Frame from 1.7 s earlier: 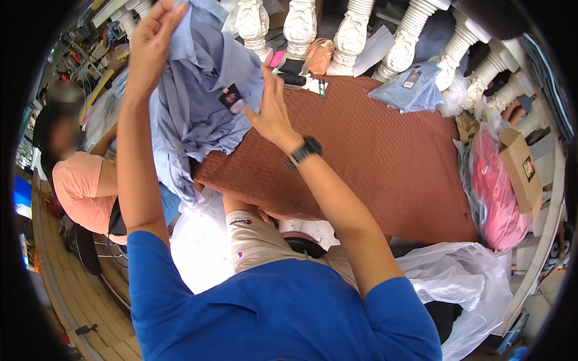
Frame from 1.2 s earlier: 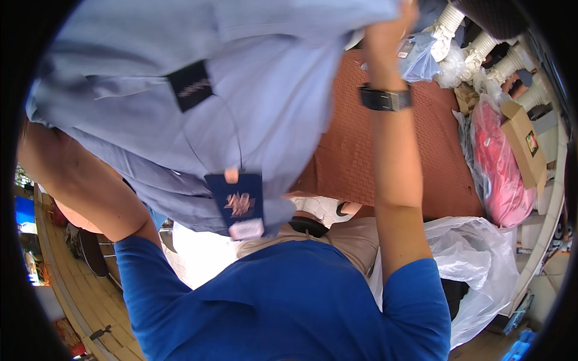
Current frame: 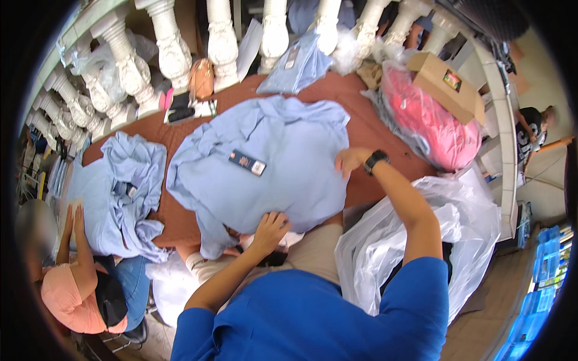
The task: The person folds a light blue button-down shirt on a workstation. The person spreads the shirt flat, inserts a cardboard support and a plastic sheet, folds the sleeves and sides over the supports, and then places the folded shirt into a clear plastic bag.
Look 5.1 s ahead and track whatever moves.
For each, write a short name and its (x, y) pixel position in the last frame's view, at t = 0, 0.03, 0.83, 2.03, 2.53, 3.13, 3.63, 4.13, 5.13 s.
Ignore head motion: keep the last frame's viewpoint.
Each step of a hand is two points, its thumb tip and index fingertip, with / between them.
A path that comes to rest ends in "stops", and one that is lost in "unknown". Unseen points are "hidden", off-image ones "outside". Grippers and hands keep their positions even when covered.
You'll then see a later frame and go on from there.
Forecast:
light blue button-down shirt: (260, 167) (257, 163) (258, 148) (262, 151) (237, 150) (221, 97) (245, 179) (247, 189) (243, 186)
left hand: (282, 229)/(286, 221) (282, 226)/(285, 219) (233, 168)/(237, 155) (203, 183)/(203, 173) (151, 186)/(144, 177) (44, 147)/(45, 147) (149, 195)/(143, 193) (214, 168)/(203, 160) (195, 188)/(187, 176)
right hand: (342, 173)/(337, 165) (341, 174)/(335, 166) (345, 139)/(337, 131) (356, 103)/(354, 97) (357, 66)/(351, 59) outside (300, 87)/(298, 82) (243, 175)/(239, 158) (283, 150)/(280, 135)

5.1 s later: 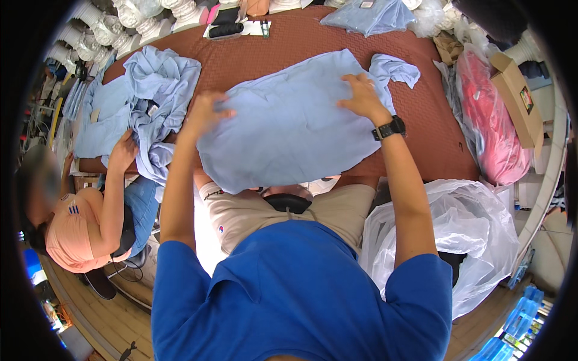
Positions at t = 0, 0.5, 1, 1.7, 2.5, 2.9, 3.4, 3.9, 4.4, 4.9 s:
light blue button-down shirt: (289, 122) (278, 104) (281, 87) (275, 93) (278, 87) (280, 84) (286, 86) (283, 86) (284, 90) (273, 95)
left hand: (232, 112)/(226, 97) (161, 66)/(157, 65) (268, 147)/(265, 134) (233, 99)/(232, 84) (289, 106)/(291, 98) (292, 105)/(294, 101) (284, 94)/(285, 92) (284, 99)/(284, 95) (290, 120)/(293, 106) (200, 76)/(192, 64)
right hand: (344, 97)/(345, 79) (391, 66)/(389, 64) (344, 118)/(339, 102) (319, 80)/(318, 73) (297, 106)/(300, 105) (307, 97)/(308, 99) (307, 105)/(307, 102) (305, 96)/(305, 98) (308, 110)/(308, 99) (348, 52)/(350, 47)

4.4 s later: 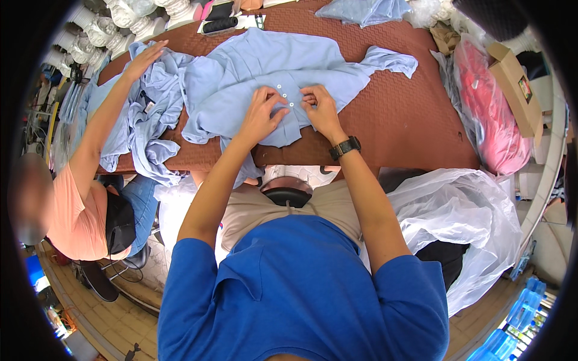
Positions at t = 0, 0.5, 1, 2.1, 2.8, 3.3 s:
light blue button-down shirt: (278, 83) (267, 89) (268, 82) (264, 115) (275, 120) (257, 23)
left hand: (285, 112)/(288, 98) (193, 73)/(184, 62) (173, 153)/(164, 144) (194, 202)/(186, 199) (170, 208)/(165, 210) unknown
right hand: (304, 102)/(303, 91) (341, 42)/(343, 38) (345, 61)/(343, 58) (292, 72)/(296, 55) (360, 55)/(359, 50) unknown

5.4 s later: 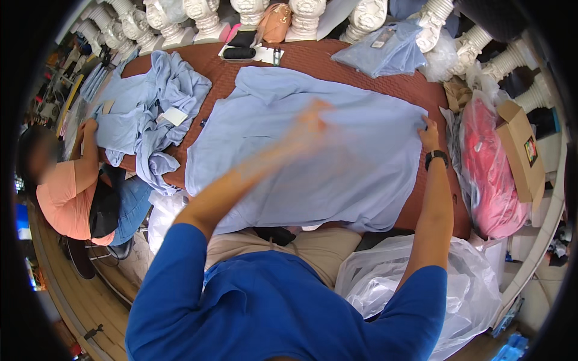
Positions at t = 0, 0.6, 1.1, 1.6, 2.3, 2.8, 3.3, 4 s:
light blue button-down shirt: (307, 153) (320, 149) (306, 150) (300, 154) (301, 151) (319, 151) (307, 148) (297, 151)
left hand: (344, 147)/(344, 127) (273, 47)/(268, 37) (212, 113)/(206, 105) (189, 163)/(185, 166) (224, 94)/(220, 90) (254, 67)/(251, 68) (245, 102)/(248, 88) (256, 173)/(255, 147)
right hand: (425, 126)/(428, 114) (426, 128)/(432, 128) (408, 174)/(415, 182) (390, 208)/(397, 209) (419, 145)/(430, 134) (422, 111)/(426, 111) (388, 128)/(400, 115) (413, 156)/(423, 164)

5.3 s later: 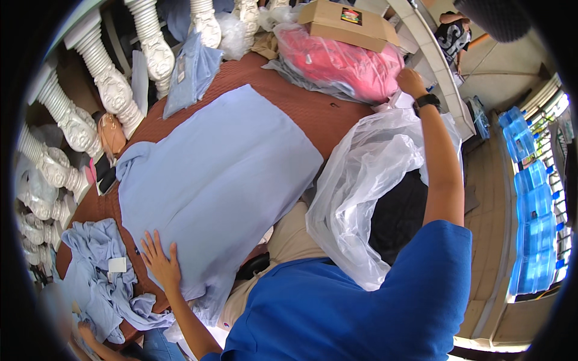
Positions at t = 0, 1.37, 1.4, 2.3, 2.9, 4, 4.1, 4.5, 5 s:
white and tan cardboard sheet: hidden (272, 69) (254, 86) (213, 219) (221, 217) (216, 227) stops
clear plastic sleeve: hidden (271, 81) (254, 98) (219, 216) (222, 217) (220, 226) stops
left hand: (169, 249)/(152, 237) (142, 226)/(153, 206) (139, 226)/(150, 206) (168, 215)/(166, 213) (147, 226)/(144, 230) (167, 242)/(172, 253) (162, 248)/(168, 258) (174, 250)/(179, 260) (185, 257)/(185, 266)
right hand: (385, 77)/(387, 77) (293, 121)/(279, 115) (281, 141)/(266, 139) (176, 204)/(174, 200) (179, 199)/(183, 199) (181, 195)/(186, 194) (183, 193)/(188, 192) stops

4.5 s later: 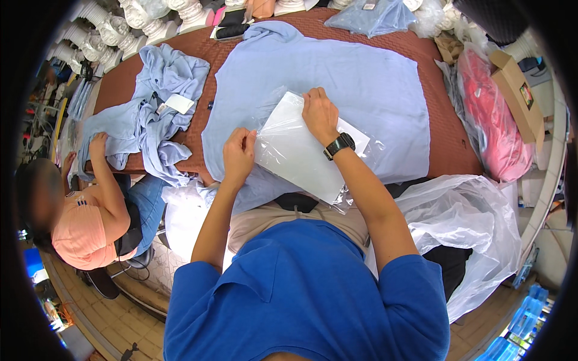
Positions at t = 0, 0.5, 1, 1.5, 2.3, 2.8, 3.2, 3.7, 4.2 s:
white and tan cardboard sheet: (310, 147) (310, 148) (307, 150) (280, 123) (355, 192) (327, 150) (326, 132) (266, 75) (258, 108)
clear plastic sleeve: (312, 148) (312, 148) (300, 149) (290, 125) (442, 246) (433, 260) (423, 275) (423, 275) hidden
left hand: (254, 131)/(250, 141) (258, 144)/(249, 151) (217, 127)/(214, 125) (222, 103)/(225, 101) (321, 145)/(314, 124) (288, 119)/(283, 106) (282, 112)/(279, 101) (208, 88)/(215, 83) (217, 128)/(214, 113)
right hand: (306, 95)/(311, 99) (308, 97)/(312, 100) (298, 100)/(302, 102) (325, 79)/(359, 46) (464, 265)/(460, 264) (474, 252)/(482, 247) (445, 203)/(463, 150) (300, 114)/(281, 99) (286, 147)/(271, 135)

